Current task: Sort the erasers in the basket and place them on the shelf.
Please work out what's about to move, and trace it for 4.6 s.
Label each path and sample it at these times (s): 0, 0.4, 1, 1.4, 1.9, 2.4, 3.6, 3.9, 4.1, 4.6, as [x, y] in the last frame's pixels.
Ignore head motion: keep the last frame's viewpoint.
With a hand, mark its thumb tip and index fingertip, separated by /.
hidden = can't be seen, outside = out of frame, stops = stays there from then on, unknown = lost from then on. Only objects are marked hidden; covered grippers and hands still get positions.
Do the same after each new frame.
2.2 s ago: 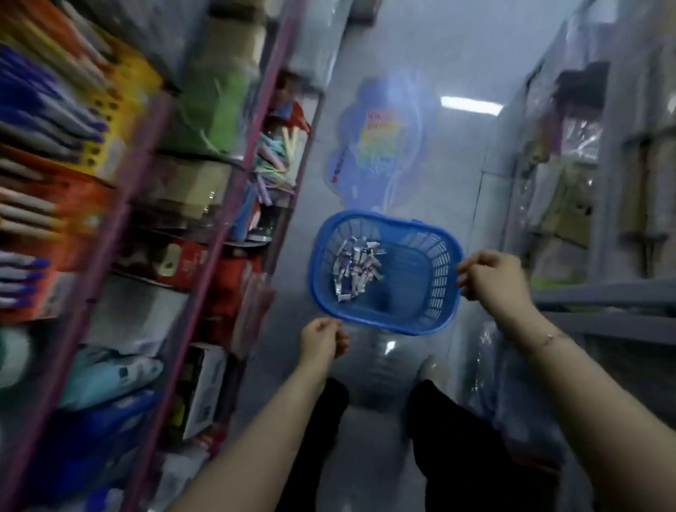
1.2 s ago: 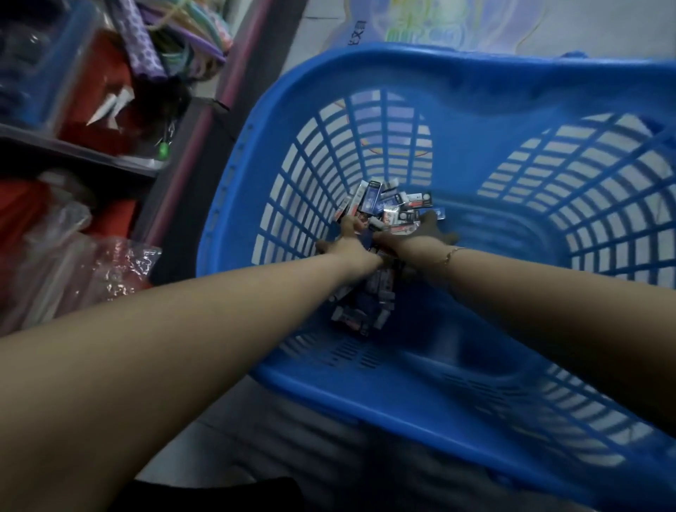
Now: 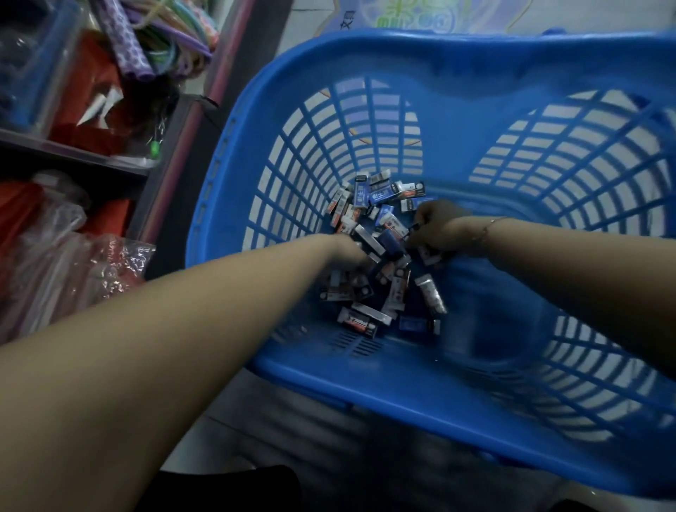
bunch of white and red erasers: [357, 264] [361, 265] [358, 250] [344, 234] [391, 239] [380, 236] [367, 238] [377, 243] [378, 242] [372, 239]
bunch of white and red erasers: [429, 251] [459, 253] [418, 258] [413, 248] [421, 216] [437, 210] [417, 269] [420, 275] [463, 247] [420, 246]
left hand: [367, 267]/[364, 270] [379, 258]/[379, 262] [383, 220]/[361, 241] [365, 192]/[380, 231] [426, 174]/[429, 217] [402, 213]/[400, 219] [368, 266]/[364, 249] [382, 276]/[386, 252] [385, 269]/[388, 254] [372, 261]/[352, 249]
right hand: [406, 244]/[422, 231] [432, 242]/[435, 245] [391, 265]/[404, 254] [394, 263]/[403, 260] [401, 166]/[397, 184] [428, 184]/[408, 186] [388, 273]/[405, 282] [400, 290]/[423, 286] [425, 241]/[447, 229] [400, 222]/[404, 217]

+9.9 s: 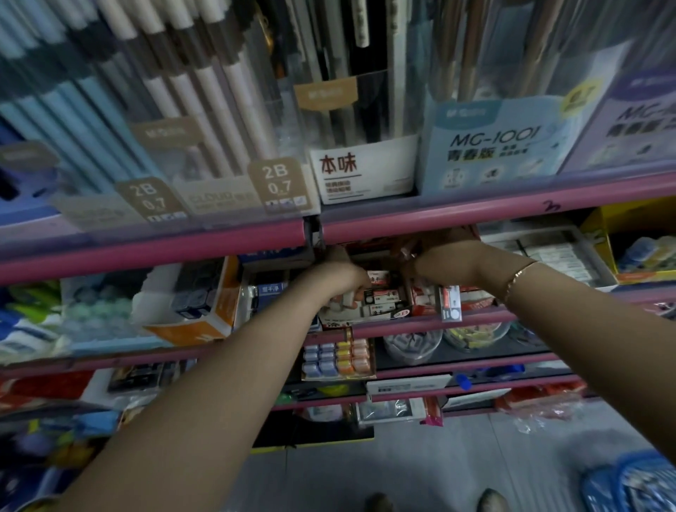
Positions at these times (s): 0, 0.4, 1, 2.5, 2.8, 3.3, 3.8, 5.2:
bunch of white and red erasers: [346, 297] [355, 291] [353, 287] [353, 298] [352, 302] [352, 304] [359, 325] [338, 299]
bunch of white and red erasers: [433, 287] [433, 298] [414, 295] [436, 304] [437, 299] [448, 297] [410, 279] [386, 293]
left hand: [368, 286]/[362, 288] [385, 291]/[353, 285] [370, 265]/[361, 272] [378, 288]/[358, 274] [364, 281]/[353, 282] [367, 292]/[355, 295] [409, 290]/[403, 293] [338, 296]/[331, 289]
right hand: [402, 270]/[403, 274] [398, 283]/[385, 267] [372, 271]/[369, 261] [400, 272]/[395, 265] [400, 279]/[403, 281] [413, 272]/[407, 262] [400, 233]/[409, 227] [358, 280]/[362, 276]

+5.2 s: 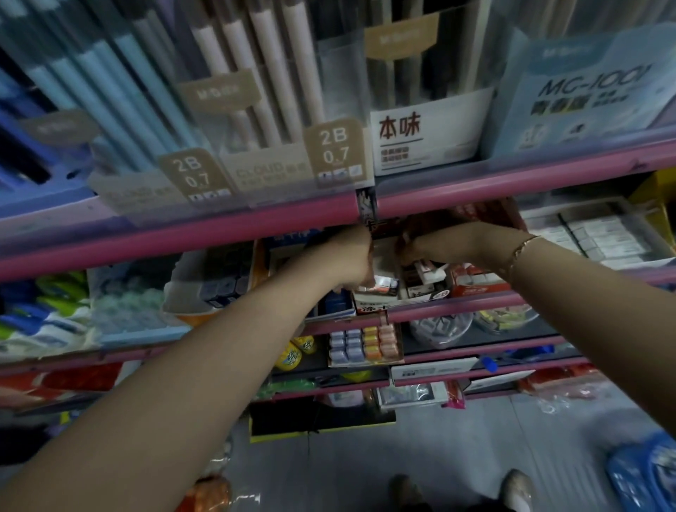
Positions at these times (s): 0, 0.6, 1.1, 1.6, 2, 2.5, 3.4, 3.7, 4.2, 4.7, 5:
bunch of white and red erasers: [372, 282] [368, 287] [375, 290] [332, 277] hidden hidden [353, 264] [370, 266] [339, 264] [328, 270] [330, 275]
bunch of white and red erasers: [425, 274] [423, 258] [420, 253] [402, 259] [388, 260] [389, 263] [402, 267] [412, 268] [417, 256] [388, 257] [378, 254]
left hand: [372, 279]/[364, 272] [415, 255]/[403, 264] [402, 250]/[406, 253] [365, 255]/[359, 272] [362, 265]/[351, 264] [361, 276]/[349, 274] [343, 231]/[354, 227] [355, 239]/[340, 222] [329, 253]/[335, 256] [316, 257]/[315, 252] [319, 261]/[317, 261]
right hand: [395, 261]/[398, 257] [396, 220]/[407, 212] [399, 215]/[407, 220] [387, 271]/[376, 253] [374, 266]/[367, 261] [375, 275]/[366, 268] [359, 253]/[360, 255] [374, 249]/[371, 241] [390, 235]/[400, 251] [370, 247]/[371, 242] [370, 257]/[361, 253]

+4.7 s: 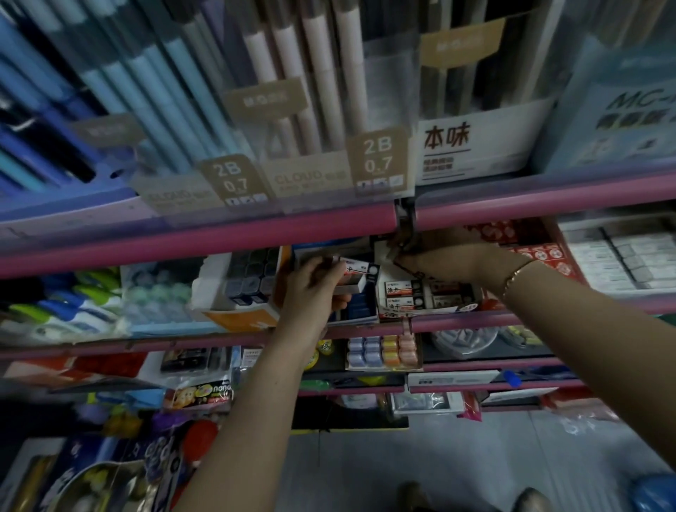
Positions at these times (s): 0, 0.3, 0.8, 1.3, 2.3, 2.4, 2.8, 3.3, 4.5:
bunch of white and red erasers: [353, 274] [354, 280] [385, 268] [364, 270] [411, 283] [413, 282] [415, 282] [404, 274] [412, 280]
bunch of white and red erasers: [414, 264] [403, 261] [425, 257] [432, 263] [445, 276] [445, 276] [445, 276] [447, 276] [465, 274]
left hand: [341, 261]/[340, 256] [343, 265]/[342, 265] [381, 251]/[379, 250] [355, 262]/[366, 258] [384, 275]/[402, 261] [387, 276]/[403, 261] [387, 274]/[412, 258] [400, 231]/[403, 240] [407, 255]/[405, 245]
right hand: [397, 253]/[397, 247] [396, 263]/[386, 259] [404, 268]/[400, 249] [420, 260]/[403, 252] [460, 321]/[443, 296] [460, 321]/[439, 298] [464, 324]/[438, 294] [417, 287]/[420, 281] [463, 276]/[467, 255]

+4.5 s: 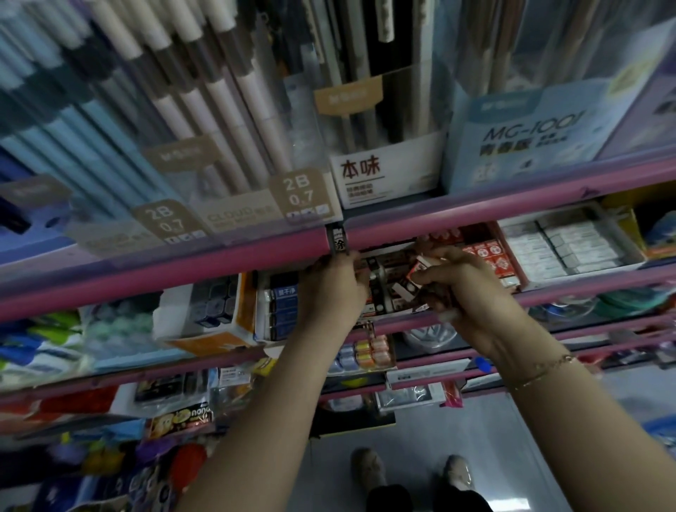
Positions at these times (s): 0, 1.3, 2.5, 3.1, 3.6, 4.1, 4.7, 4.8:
bunch of white and red erasers: [370, 287] [359, 286] [351, 287] [368, 292] [368, 291] [368, 291] hidden hidden
bunch of white and red erasers: [414, 278] [400, 279] [385, 279] [397, 283] [397, 283] [397, 283] hidden hidden
left hand: [362, 264]/[361, 254] [363, 280]/[353, 254] [356, 301]/[345, 275] [381, 288]/[387, 256] [356, 296]/[386, 262] outside outside outside
right hand: [412, 280]/[414, 260] [407, 276]/[402, 256] [375, 291]/[374, 276] [412, 330]/[407, 318] [417, 313]/[416, 296] outside outside outside

